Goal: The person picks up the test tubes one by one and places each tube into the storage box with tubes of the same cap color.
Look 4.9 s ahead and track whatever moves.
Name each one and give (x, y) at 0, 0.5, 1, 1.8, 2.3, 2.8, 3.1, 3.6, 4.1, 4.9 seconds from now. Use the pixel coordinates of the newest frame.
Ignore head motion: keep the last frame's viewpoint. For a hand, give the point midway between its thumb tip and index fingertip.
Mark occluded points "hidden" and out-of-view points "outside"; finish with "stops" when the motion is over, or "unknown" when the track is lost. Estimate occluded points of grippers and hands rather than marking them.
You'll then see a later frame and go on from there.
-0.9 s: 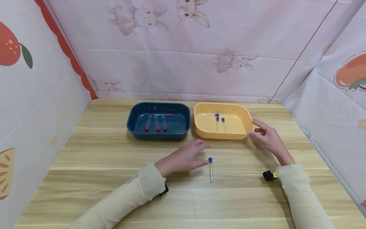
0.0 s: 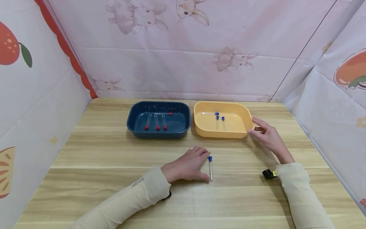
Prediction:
clear test tube with blue cap: (211, 169) (211, 169) (211, 169) (213, 162) (223, 144) (221, 123) (218, 118) (217, 118) (216, 120) hidden
left hand: (208, 165) (209, 167) (210, 168) (211, 163) (222, 145) (220, 124) (217, 120) (215, 120) (213, 123) (213, 124)

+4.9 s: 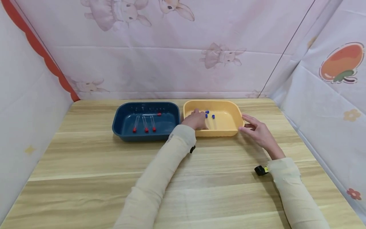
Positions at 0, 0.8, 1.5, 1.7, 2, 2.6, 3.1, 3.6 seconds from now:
left hand: (204, 122) (203, 123) (202, 121) (204, 113) (205, 109) (198, 104) (187, 102) unknown

